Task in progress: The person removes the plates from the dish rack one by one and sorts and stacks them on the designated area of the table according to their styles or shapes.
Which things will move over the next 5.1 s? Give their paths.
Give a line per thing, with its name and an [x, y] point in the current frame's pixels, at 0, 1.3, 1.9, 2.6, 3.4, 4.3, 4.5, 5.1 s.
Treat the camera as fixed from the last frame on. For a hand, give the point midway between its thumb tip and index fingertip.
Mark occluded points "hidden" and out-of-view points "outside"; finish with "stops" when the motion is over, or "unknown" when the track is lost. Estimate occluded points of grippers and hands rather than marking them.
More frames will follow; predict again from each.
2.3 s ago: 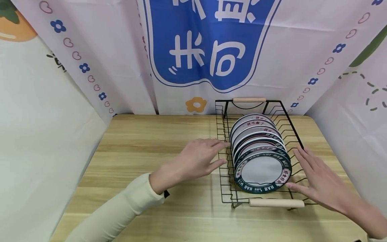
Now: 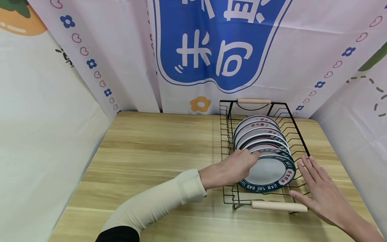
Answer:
white plate with green lettered rim: [266, 173] [212, 118] [187, 114] [191, 124] [192, 129] stops
left hand: [247, 160] [188, 116] [165, 114] [171, 127] [173, 133] [169, 131] [167, 129] [182, 117]

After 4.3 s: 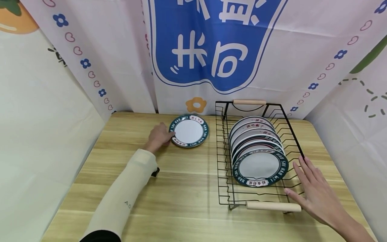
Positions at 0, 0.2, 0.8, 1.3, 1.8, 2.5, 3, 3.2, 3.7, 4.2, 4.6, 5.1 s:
white plate with green lettered rim: [260, 166] [260, 166] [260, 166] [260, 166] [260, 166] [260, 166] [260, 166] [261, 166] [260, 161] [259, 140] [240, 120] [198, 105]
left hand: [165, 132] [162, 129] [178, 118] [212, 124] [241, 147] [251, 157] [250, 158] [250, 158] [247, 154] [241, 134] [217, 119] [177, 107]

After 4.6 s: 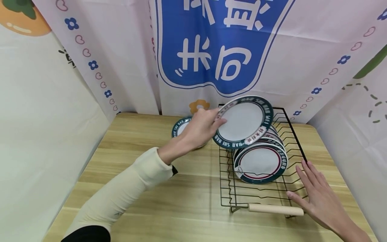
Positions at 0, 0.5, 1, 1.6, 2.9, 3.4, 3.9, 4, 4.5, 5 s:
white plate with green lettered rim: [242, 122] [202, 107] [181, 115] [184, 126] [187, 131] [191, 132] stops
left hand: [220, 121] [181, 108] [163, 117] [167, 127] [169, 133] [171, 136] [173, 137] [173, 136] [174, 129] [199, 120]

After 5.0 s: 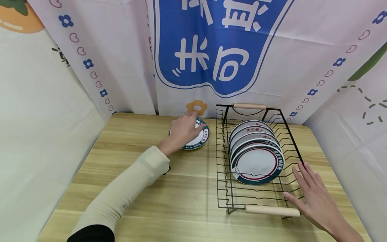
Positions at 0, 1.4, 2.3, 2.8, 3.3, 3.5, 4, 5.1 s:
green-rimmed plate with red ring: [257, 164] [257, 164] [257, 164] [257, 164] [257, 159] [255, 155] [245, 139] [149, 111]
left hand: [196, 121] [241, 153] [241, 153] [241, 153] [239, 151] [236, 147] [220, 133] [130, 115]

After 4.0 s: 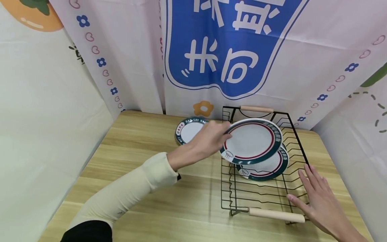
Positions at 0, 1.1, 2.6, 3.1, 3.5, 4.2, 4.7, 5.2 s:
green-rimmed plate with red ring: [251, 141] [160, 110] [150, 127] [153, 127] [150, 128] stops
left hand: [226, 134] [139, 113] [129, 135] [128, 138] [120, 129] [157, 112] [204, 123] [231, 140]

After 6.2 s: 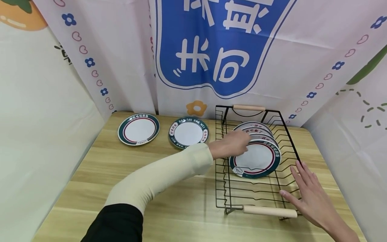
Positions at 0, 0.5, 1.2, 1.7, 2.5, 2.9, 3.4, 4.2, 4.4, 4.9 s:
green-rimmed plate with red ring: [255, 157] [255, 157] [256, 154] [259, 148] [201, 113] [166, 103] [135, 108] [128, 127] [130, 128] [133, 129]
left hand: [241, 148] [242, 147] [238, 145] [241, 138] [177, 110] [145, 102] [116, 110] [109, 131] [109, 132] [113, 135]

